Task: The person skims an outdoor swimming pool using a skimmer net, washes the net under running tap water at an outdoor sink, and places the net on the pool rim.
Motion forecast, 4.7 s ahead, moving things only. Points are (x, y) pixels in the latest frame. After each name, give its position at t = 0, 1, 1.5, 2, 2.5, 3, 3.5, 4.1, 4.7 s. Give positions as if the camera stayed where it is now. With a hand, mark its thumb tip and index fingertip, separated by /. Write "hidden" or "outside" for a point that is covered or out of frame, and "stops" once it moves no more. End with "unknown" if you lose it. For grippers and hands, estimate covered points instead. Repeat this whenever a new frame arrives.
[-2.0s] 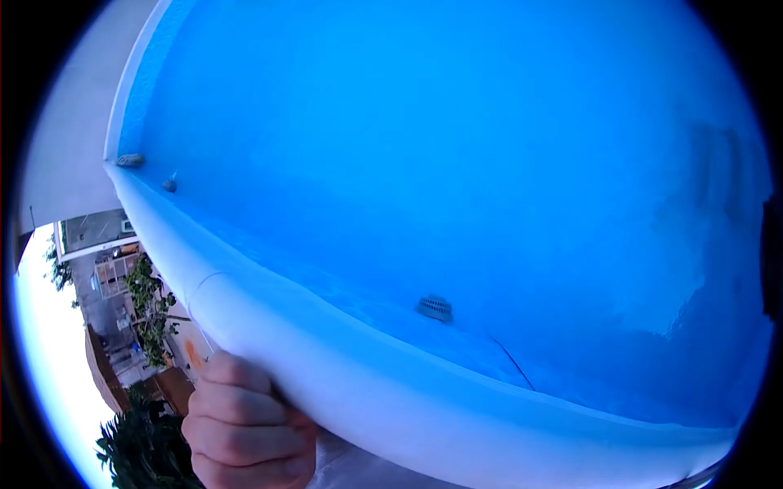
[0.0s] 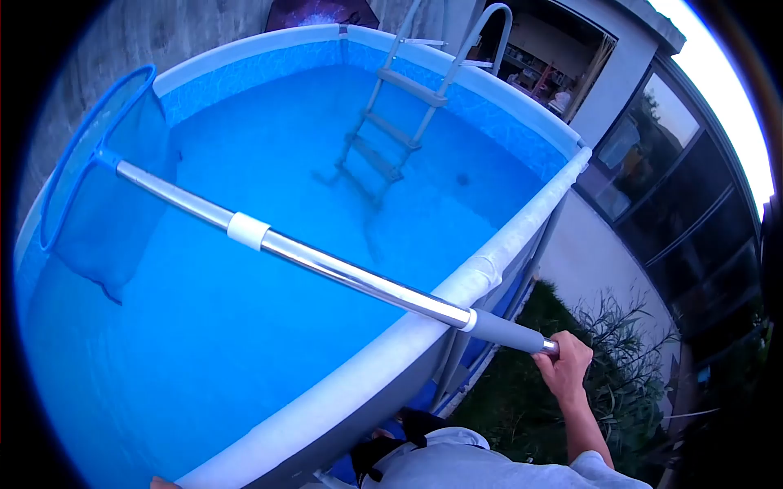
blue pool skimmer net with metal pole: hidden (155, 146) (127, 191) (97, 264) (98, 295) (88, 306) hidden hidden hidden

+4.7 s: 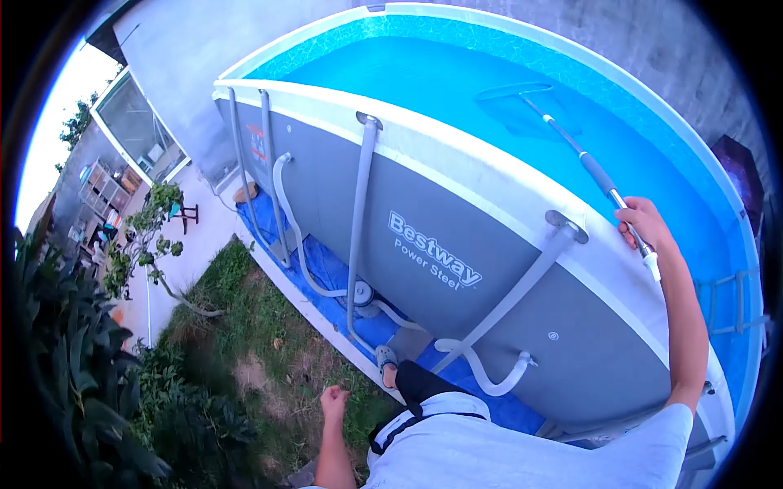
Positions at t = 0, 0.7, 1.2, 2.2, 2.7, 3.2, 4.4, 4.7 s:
blue pool skimmer net with metal pole: (538, 111) (422, 76) (365, 63) (275, 69) (280, 68) (301, 55) (347, 40) (371, 40)
left hand: (345, 392)/(341, 386) (299, 323)/(298, 318) (267, 357)/(270, 358) (228, 282)/(231, 282) (220, 302)/(222, 302) (224, 251)/(227, 251) (236, 74)/(236, 74) (236, 75)/(232, 77)
right hand: (620, 212)/(623, 215) (491, 134)/(494, 132) (421, 106)/(428, 104) (292, 85)/(306, 81) (303, 86)/(315, 83) (305, 86)/(318, 84) (283, 87)/(296, 82) (294, 95)/(307, 89)

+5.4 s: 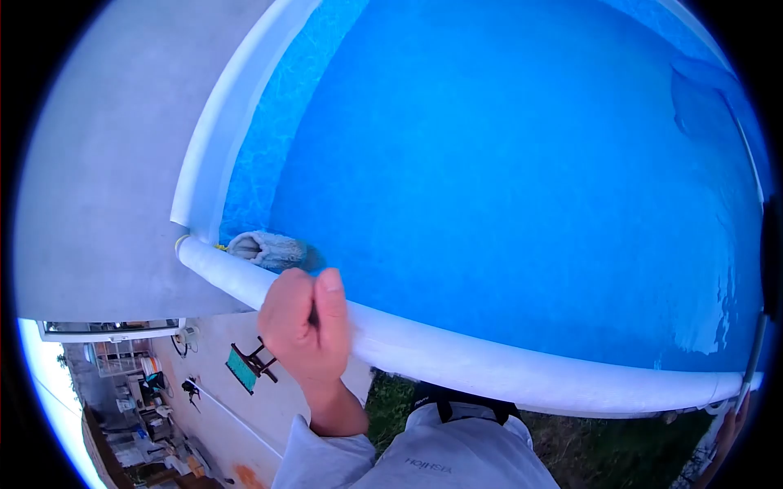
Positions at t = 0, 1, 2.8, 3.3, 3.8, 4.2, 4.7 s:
blue pool skimmer net with metal pole: (740, 132) (700, 153) (573, 145) (551, 176) (526, 209) (562, 230) (614, 242)
left hand: (324, 275)/(319, 306) (307, 272)/(328, 290) (623, 203)/(617, 194) unknown

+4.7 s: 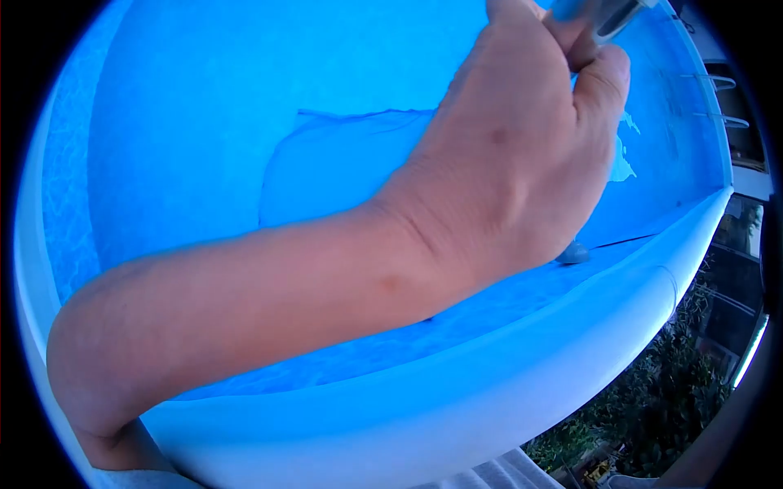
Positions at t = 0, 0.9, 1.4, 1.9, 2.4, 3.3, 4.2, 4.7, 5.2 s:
blue pool skimmer net with metal pole: (367, 159) (363, 54) (227, 44) (184, 63) (103, 158) hidden hidden hidden hidden
left hand: (586, 190)/(550, 165) (626, 74)/(613, 35) (512, 74)/(527, 54) (390, 31)/(345, 30) (281, 106)/(256, 95) unknown

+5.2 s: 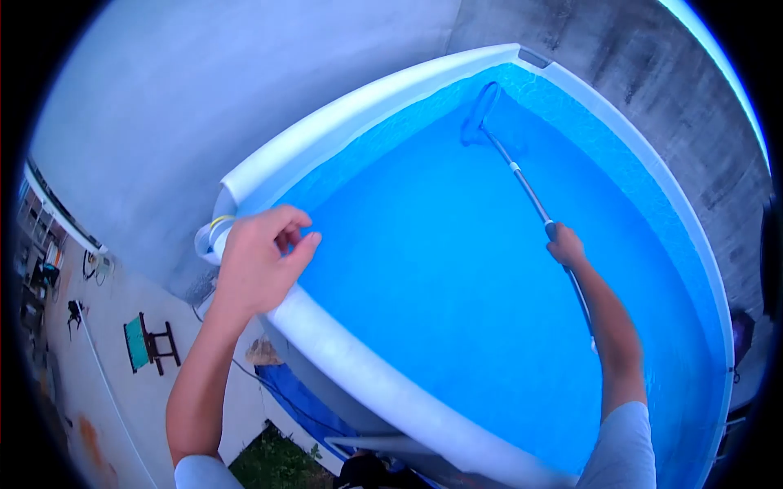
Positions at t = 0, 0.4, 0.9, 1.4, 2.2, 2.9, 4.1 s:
blue pool skimmer net with metal pole: (500, 148) (505, 197) (462, 278) (439, 339) (526, 281) (266, 29) (118, 387)
left hand: (311, 241)/(304, 230) (312, 245)/(302, 238) (307, 243)/(302, 237) (303, 243)/(299, 239) (300, 244)/(300, 236) (269, 281)/(268, 275) (188, 437)/(193, 437)
right hand: (553, 244)/(558, 234) (595, 338)/(598, 317) (569, 416)/(571, 395) (593, 449)/(589, 433) outside outside (141, 375)/(147, 369)

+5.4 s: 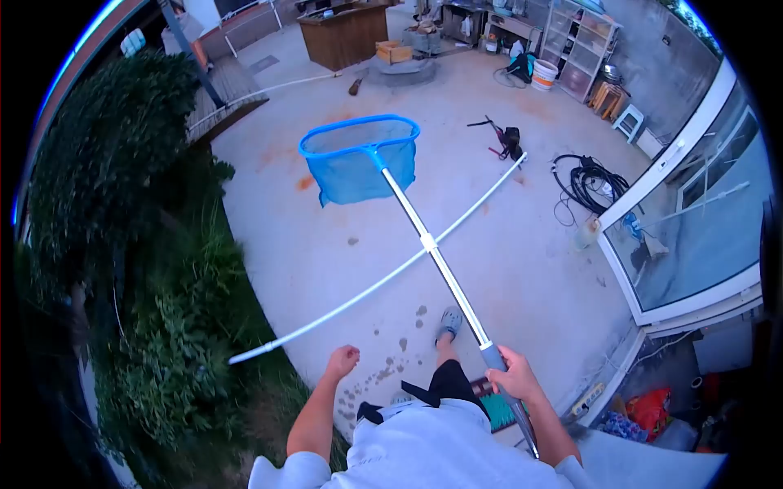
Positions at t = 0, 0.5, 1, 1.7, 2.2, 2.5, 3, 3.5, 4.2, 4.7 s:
blue pool skimmer net with metal pole: (395, 188) (414, 84) (400, 53) (426, 37) (447, 28) (466, 37) (473, 21) (468, 21) (473, 14) (490, 8)
left hand: (355, 356)/(357, 354) (369, 293)/(371, 297) (386, 128)/(389, 136) (440, 40)/(440, 42) (461, 27)/(460, 28) (465, 27)/(466, 27) (445, 16)/(446, 18) (452, 13)/(452, 14) (460, 5)/(463, 7) (480, 2)/(484, 3)
right hand: (489, 372)/(487, 353) (496, 180)/(488, 174) (467, 101)/(465, 100) (482, 76)/(484, 75) (483, 57)/(487, 59) (494, 50)/(498, 51) (510, 43)/(513, 43) (511, 34)/(513, 33) (508, 30)/(510, 29) (506, 24)/(508, 22)

